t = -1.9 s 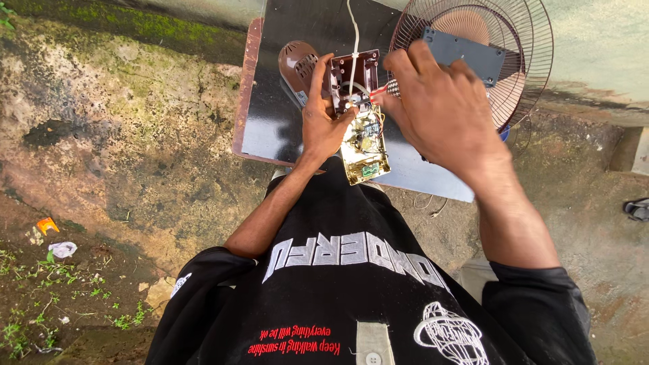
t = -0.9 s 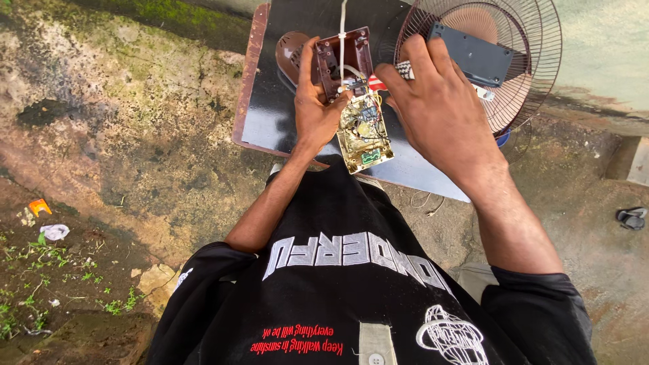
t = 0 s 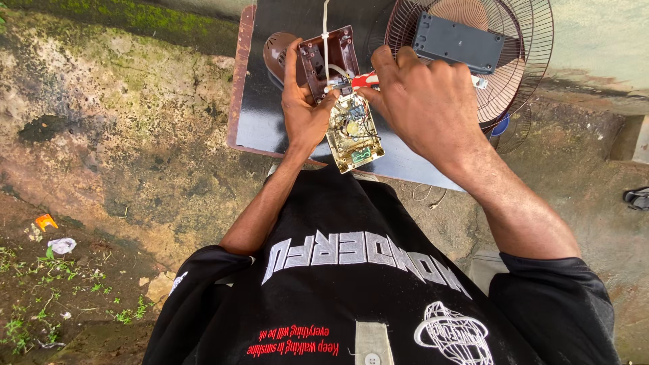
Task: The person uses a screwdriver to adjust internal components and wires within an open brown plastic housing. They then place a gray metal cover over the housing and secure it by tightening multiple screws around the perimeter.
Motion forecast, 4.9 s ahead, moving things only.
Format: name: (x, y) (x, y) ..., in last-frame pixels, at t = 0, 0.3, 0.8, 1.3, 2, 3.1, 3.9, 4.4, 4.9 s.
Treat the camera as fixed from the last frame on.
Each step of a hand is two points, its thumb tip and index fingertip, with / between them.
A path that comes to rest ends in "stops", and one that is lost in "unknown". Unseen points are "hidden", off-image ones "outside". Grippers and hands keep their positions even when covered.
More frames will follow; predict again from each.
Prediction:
red and white screwdriver: (364, 80) (363, 80) (367, 85) (363, 86) (366, 88) (361, 79) (519, 35) (441, 102) (495, 68)
left hand: (337, 92)/(293, 45) (336, 92)/(294, 44) (337, 92)/(294, 42) (335, 89)/(292, 41) (339, 92)/(299, 43) (338, 91)/(298, 44) (334, 84)/(295, 37) (326, 83)/(297, 41) (326, 86)/(295, 49)
right hand: (360, 96)/(395, 71) (360, 90)/(394, 70) (370, 96)/(388, 71) (366, 97)/(379, 73) (373, 85)/(404, 76) (355, 84)/(384, 69) (510, 58)/(535, 40) (434, 104)/(433, 94) (479, 72)/(495, 51)

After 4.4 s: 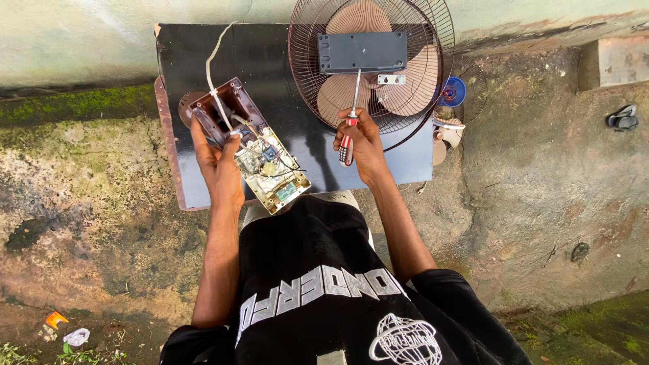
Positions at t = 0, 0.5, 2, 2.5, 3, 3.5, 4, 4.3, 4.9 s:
brown plastic fan housing with wiring: (251, 145) (252, 147) (256, 156) (240, 164) (230, 164) (236, 175) (246, 187) stops
red and white screwdriver: (351, 124) (394, 76) (361, 88) (284, 153) (281, 160) (271, 164) stops
gray rectangular cover plate: (362, 52) (362, 52) (338, 73) (256, 138) (253, 149) (248, 155) stops
left hand: (238, 139)/(198, 112) (238, 143)/(197, 120) (242, 158)/(194, 140) (211, 151)/(192, 131) (189, 152)/(195, 122) (188, 153)/(202, 123) (231, 152)/(197, 124) stops
right hand: (345, 128)/(341, 119) (382, 83)/(389, 61) (331, 109)/(364, 55) (249, 175)/(285, 119) (247, 186)/(281, 131) (243, 189)/(271, 137) stops

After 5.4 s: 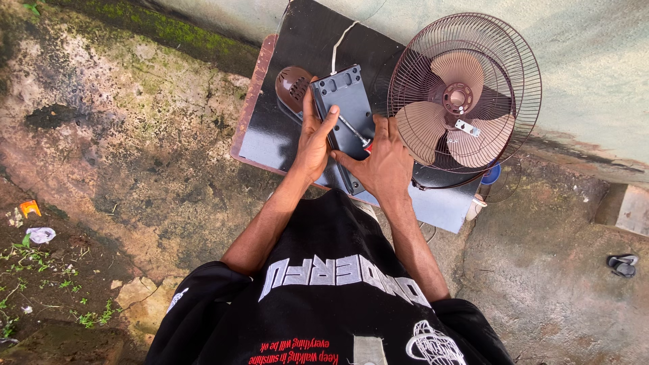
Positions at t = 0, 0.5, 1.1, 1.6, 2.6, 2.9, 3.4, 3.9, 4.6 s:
brown plastic fan housing with wiring: (333, 155) (332, 155) (322, 141) (319, 153) (317, 157) (319, 163) (317, 158) (323, 153) (327, 153)
red and white screwdriver: (366, 144) (366, 143) (391, 137) (384, 138) (376, 139) (377, 136) (376, 135) (381, 142) (383, 145)
gray rectangular cover plate: (348, 126) (348, 126) (345, 124) (337, 127) (331, 126) (332, 128) (333, 122) (337, 113) (338, 105)
left hand: (335, 111)/(313, 83) (334, 110)/(314, 82) (324, 104)/(305, 81) (335, 111)/(303, 83) (324, 106)/(298, 83) (331, 110)/(300, 82) (335, 113)/(304, 79) (343, 117)/(307, 74) (346, 117)/(303, 72)
right hand: (333, 156)/(377, 120) (332, 160)/(377, 119) (368, 131)/(374, 120) (358, 140)/(360, 126) (350, 138)/(355, 136) (349, 138)/(354, 139) (350, 135)/(353, 134) (352, 147)/(370, 152) (357, 147)/(361, 139)

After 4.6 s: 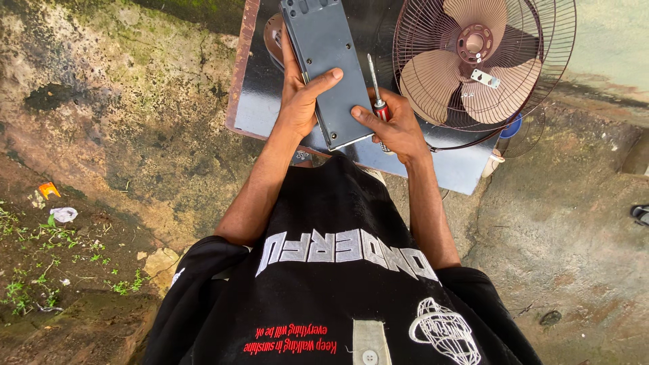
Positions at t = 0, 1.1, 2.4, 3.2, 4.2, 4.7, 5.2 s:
red and white screwdriver: (380, 107) (372, 121) (361, 131) (355, 138) (359, 142) (365, 136) (367, 141)
left hand: (337, 77)/(286, 25) (341, 82)/(290, 23) (335, 75)/(283, 24) (343, 81)/(292, 23) (342, 81)/(291, 25) (344, 91)/(290, 26) (346, 91)/(294, 27)
right hand: (351, 111)/(356, 102) (379, 108)/(402, 91) (357, 130)/(378, 109) (339, 147)/(361, 120) (345, 147)/(365, 125) (353, 139)/(373, 119) (344, 141)/(379, 124)

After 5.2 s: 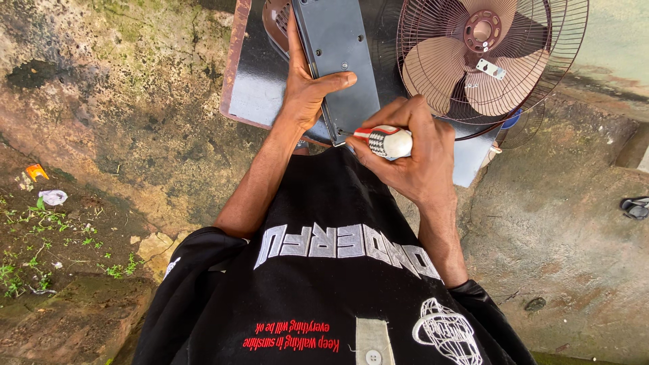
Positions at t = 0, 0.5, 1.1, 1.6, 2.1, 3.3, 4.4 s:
brown plastic fan housing with wiring: (326, 114) (326, 113) (329, 116) (332, 112) (332, 112) (339, 111) (342, 108)
red and white screwdriver: (373, 137) (376, 130) (359, 142) (361, 133) (370, 129) (382, 129) (378, 135)
gray rectangular cover plate: (340, 58) (340, 56) (345, 60) (347, 58) (347, 55) (351, 53) (356, 53)
left hand: (349, 82)/(295, 11) (350, 79)/(293, 12) (355, 82)/(301, 11) (354, 79)/(302, 11) (355, 78)/(302, 12) (363, 75)/(303, 10) (368, 71)/(311, 4)
right hand: (348, 136)/(386, 119) (363, 135)/(388, 110) (356, 158)/(370, 117) (357, 148)/(378, 120) (369, 140)/(392, 102) (383, 143)/(412, 99) (376, 146)/(394, 116)

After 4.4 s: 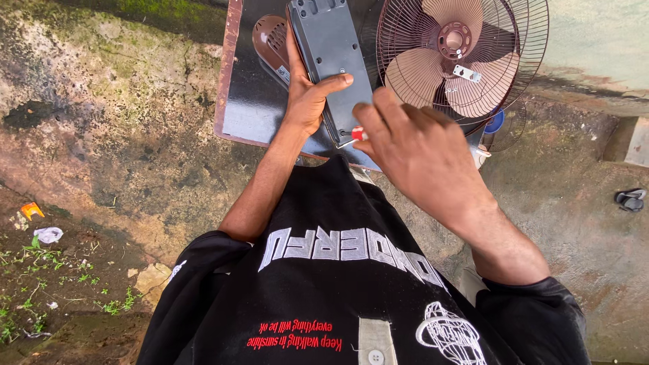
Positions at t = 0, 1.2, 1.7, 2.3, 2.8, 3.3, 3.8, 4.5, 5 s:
brown plastic fan housing with wiring: (328, 117) (319, 113) (320, 113) (320, 115) (301, 118) (301, 119) (303, 119) (297, 119) (282, 84)
red and white screwdriver: (360, 134) (356, 135) (363, 129) (366, 132) (402, 120) (394, 124) (382, 128) (379, 129) (369, 112)
gray rectangular cover plate: (336, 64) (327, 60) (327, 59) (327, 61) (314, 65) (313, 66) (316, 68) (303, 67) (302, 50)
left hand: (348, 79)/(289, 23) (339, 78)/(282, 23) (340, 76)/(281, 22) (340, 80)/(282, 24) (325, 84)/(273, 24) (324, 86)/(271, 25) (327, 89)/(274, 27) (316, 83)/(286, 51) (325, 110)/(277, 53)
right hand: (360, 145)/(373, 114) (364, 153)/(368, 122) (357, 140)/(390, 121) (369, 139)/(392, 124) (414, 118)/(431, 105) (401, 125)/(416, 110) (400, 152)/(383, 124) (408, 151)/(381, 126) (378, 128)/(377, 92)

